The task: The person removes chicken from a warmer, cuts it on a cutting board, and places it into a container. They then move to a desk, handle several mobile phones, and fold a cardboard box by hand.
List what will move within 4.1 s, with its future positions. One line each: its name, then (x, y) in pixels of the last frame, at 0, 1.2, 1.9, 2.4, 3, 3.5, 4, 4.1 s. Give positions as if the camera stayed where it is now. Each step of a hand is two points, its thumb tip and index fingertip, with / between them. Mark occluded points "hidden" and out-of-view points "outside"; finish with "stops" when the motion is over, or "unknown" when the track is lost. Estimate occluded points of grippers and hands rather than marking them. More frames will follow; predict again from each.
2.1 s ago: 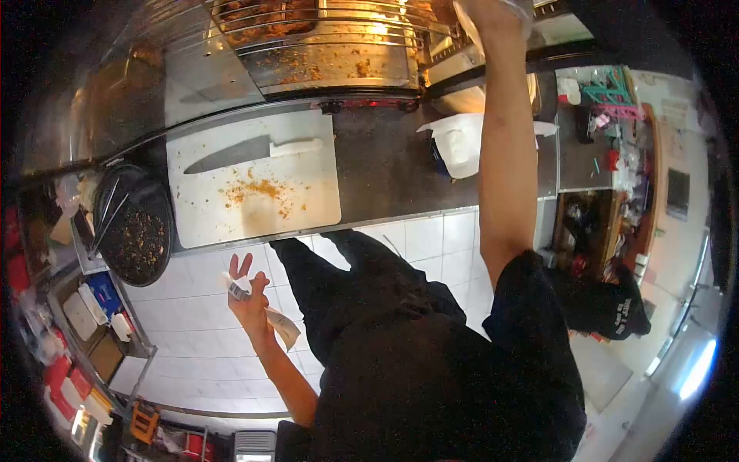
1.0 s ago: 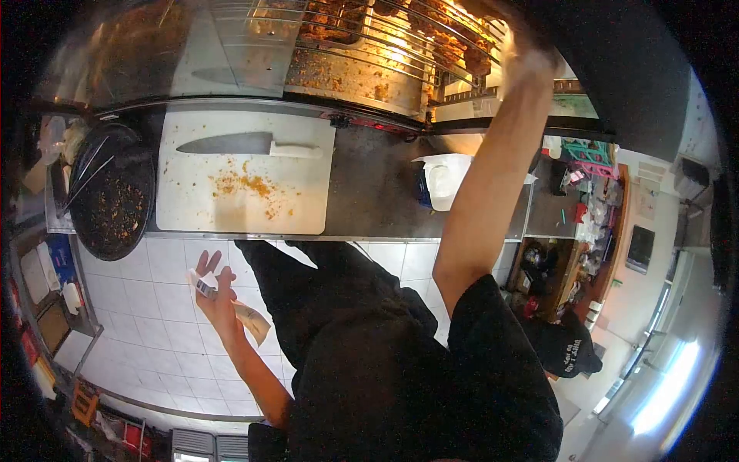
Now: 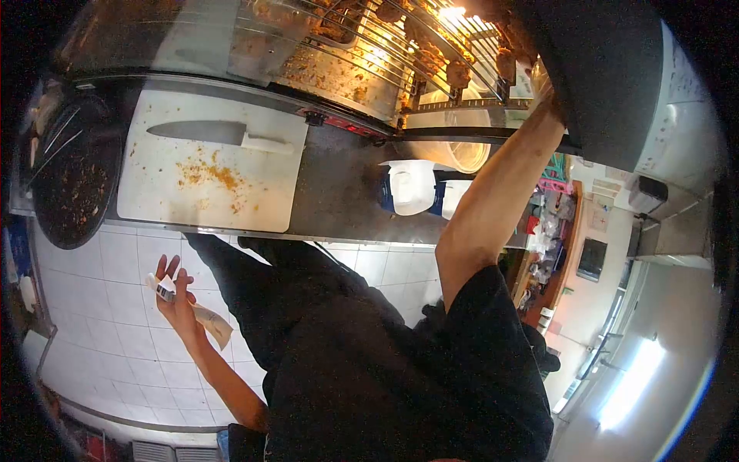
paper receipt: (194, 310) (192, 306) (182, 302) (184, 299) (132, 308) (132, 275) (339, 232) (396, 226)
irregular fried chicken cutlet: hidden hidden hidden (499, 110) (186, 198) (251, 177) (247, 186) (247, 186)
rounded fried chicken cutlet: hidden hidden hidden (495, 86) (176, 160) stops
left hand: (183, 271)/(166, 256) (175, 269)/(159, 255) (169, 262)/(152, 246) (171, 264)/(148, 249) (118, 271)/(100, 254) (100, 234)/(109, 230) (377, 200)/(377, 197) (437, 201)/(435, 199)
right hand: (573, 43)/(585, 46) (560, 32)/(572, 34) (549, 60)/(560, 58) (527, 125)/(532, 107) (184, 196)/(195, 173) (246, 183)/(259, 164) (368, 218)/(372, 204) (379, 237)/(380, 226)

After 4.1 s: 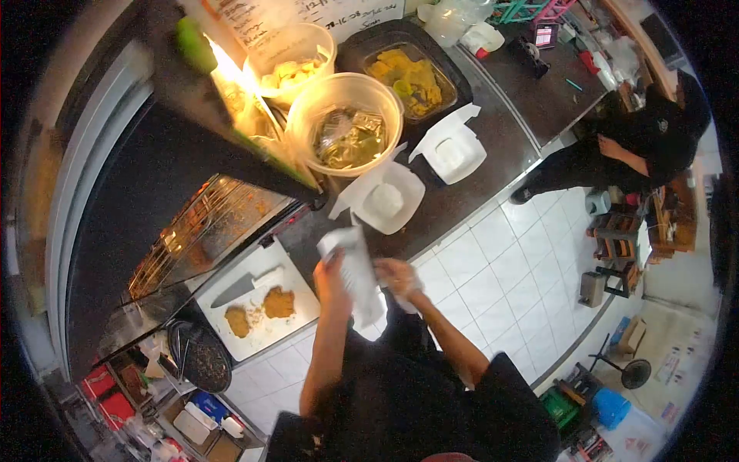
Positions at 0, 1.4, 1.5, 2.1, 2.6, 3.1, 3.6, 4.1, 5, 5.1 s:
white-handled chef's knife: (244, 284) (244, 284) (244, 284) (283, 294) (286, 309) (292, 302) (295, 297) (294, 301) (278, 309) (278, 310)
paper receipt: (356, 275) (474, 179) stops
left hand: (337, 251)/(343, 244) (271, 361)/(271, 356) (264, 368)/(262, 363) (249, 352)/(247, 348) (271, 273)/(274, 266) (268, 263)/(273, 255) (271, 265)/(273, 259) (268, 270)/(269, 267) (251, 282)/(251, 279) (252, 283)/(252, 280)
right hand: (376, 276)/(378, 261) (295, 298)/(293, 291) (263, 303)/(257, 297) (291, 316)/(294, 313) (290, 330)/(298, 326) (287, 318)/(301, 323) (296, 316)/(301, 305) (295, 317)/(302, 310) (283, 333)/(284, 317) (283, 336)/(285, 320)

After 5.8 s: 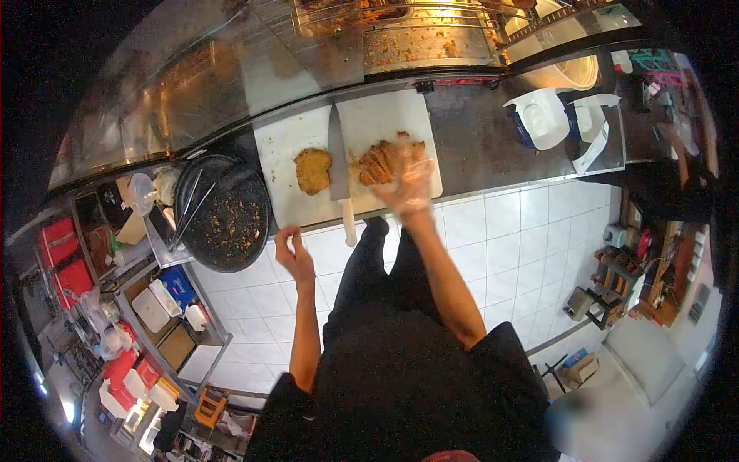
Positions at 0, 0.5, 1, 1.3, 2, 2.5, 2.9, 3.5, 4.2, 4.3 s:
white-handled chef's knife: (339, 176) (339, 176) (339, 176) (339, 176) (339, 176) (342, 188) (322, 198) (381, 172) (403, 165) (401, 164)
irregular fried chicken cutlet: (387, 163) (379, 160) (558, 117) (551, 114) stops
rounded fried chicken cutlet: (313, 170) (313, 170) (313, 170) (313, 170) (305, 171) (314, 152) (362, 166) (372, 165) stops
left hand: (298, 230)/(297, 228) (310, 262)/(308, 258) (405, 210)/(403, 204) (449, 219)/(446, 213) (344, 302)/(340, 296) (350, 236)/(352, 231) (342, 257)/(343, 253) (370, 144)/(372, 132) (386, 121)/(391, 112) (385, 120)/(389, 112)
right hand: (372, 188)/(395, 146) (370, 171)/(371, 157) (555, 119)/(554, 110) (557, 111)/(557, 103) (313, 187)/(302, 166) (317, 171)/(308, 138) (355, 182)/(389, 160) (395, 197)/(400, 194) (419, 185)/(422, 178) (421, 189)/(421, 177)

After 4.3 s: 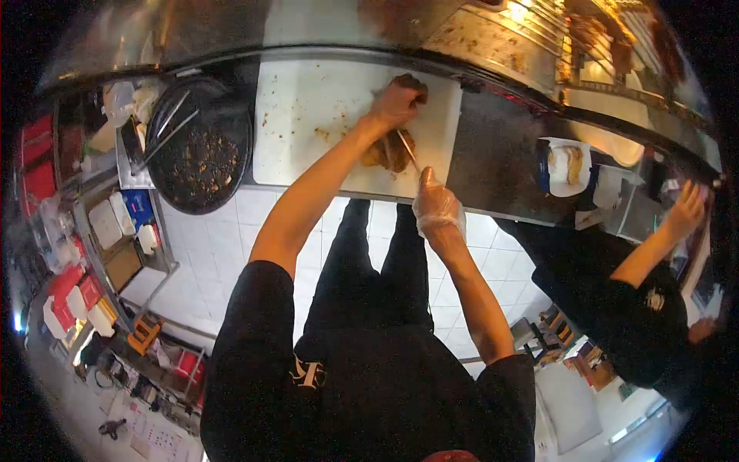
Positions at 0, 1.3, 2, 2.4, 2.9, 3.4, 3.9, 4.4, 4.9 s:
white-handled chef's knife: (411, 155) (378, 145) (331, 151) (291, 143) stops
rounded fried chicken cutlet: (388, 151) (388, 151) (388, 151) (377, 143) (385, 131) (573, 203) hidden hidden hidden
left hand: (414, 102)/(422, 96) (378, 101)/(379, 93) (309, 103)/(313, 92) (255, 245)/(254, 242) (300, 242)/(301, 237) (419, 225)/(422, 223) (431, 233)/(434, 230) (439, 237)/(443, 233) (431, 237)/(435, 231)
right hand: (425, 191)/(429, 178) (384, 182)/(393, 172) (336, 190)/(342, 175) (352, 154)/(388, 116) (373, 133)/(380, 129) (579, 197)/(575, 181) (590, 188)/(592, 189) (610, 176)/(613, 175) unknown

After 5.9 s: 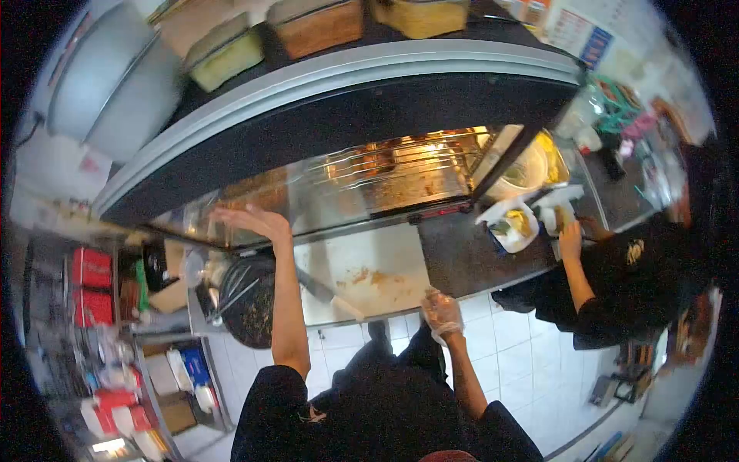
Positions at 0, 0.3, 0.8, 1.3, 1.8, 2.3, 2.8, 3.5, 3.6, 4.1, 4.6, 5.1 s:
sliding glass warmer door: (283, 208) (344, 196) (425, 172) (406, 172) (406, 172) (406, 172) (406, 172) hidden hidden hidden hidden hidden
left hand: (253, 204)/(222, 208) (342, 186)/(299, 189) (463, 210)/(451, 185) (402, 282)/(412, 286) (400, 296)/(411, 295) (359, 268)/(366, 269) (315, 276)/(301, 266) (638, 389)/(638, 391) (656, 395)/(656, 390) (684, 363)/(678, 369) (676, 341)/(672, 342) (678, 333)/(674, 334)
right hand: (428, 302)/(429, 294) (454, 316)/(458, 312) (457, 297)/(463, 283) (419, 260)/(409, 250) (415, 271)/(408, 255) (381, 296)/(380, 290) (505, 344)/(509, 325) (626, 401)/(636, 395) (624, 393)/(627, 390) (639, 391)/(639, 394) (659, 373)/(657, 375) (664, 360)/(663, 365)

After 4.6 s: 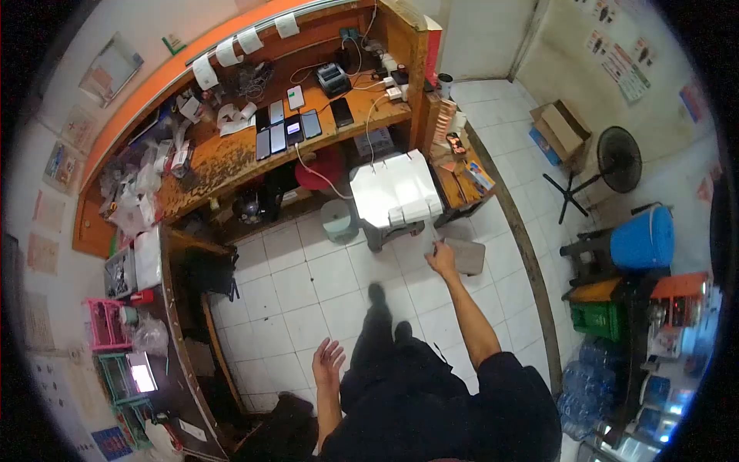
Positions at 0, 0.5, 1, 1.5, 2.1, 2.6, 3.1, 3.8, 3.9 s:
flat white cardboard box blank: (395, 189) (390, 188) (393, 185) (392, 183) (388, 183) (387, 181) (392, 177) (396, 174) (399, 173)
left hand: (323, 347)/(331, 338) (324, 264)/(329, 269) (370, 223)/(375, 228) (346, 186)/(347, 187) (298, 135)/(290, 126) (297, 135)/(286, 125) (305, 143)/(292, 133) (315, 157)/(298, 152) (325, 171)/(311, 167)
right hand: (426, 256)/(435, 246) (415, 167)/(427, 160) (417, 166)/(423, 157) (422, 159)/(422, 157) (420, 162)/(422, 157) (419, 160)/(421, 159) (411, 161)/(416, 158) (410, 156)/(412, 154) (411, 154)/(410, 151)

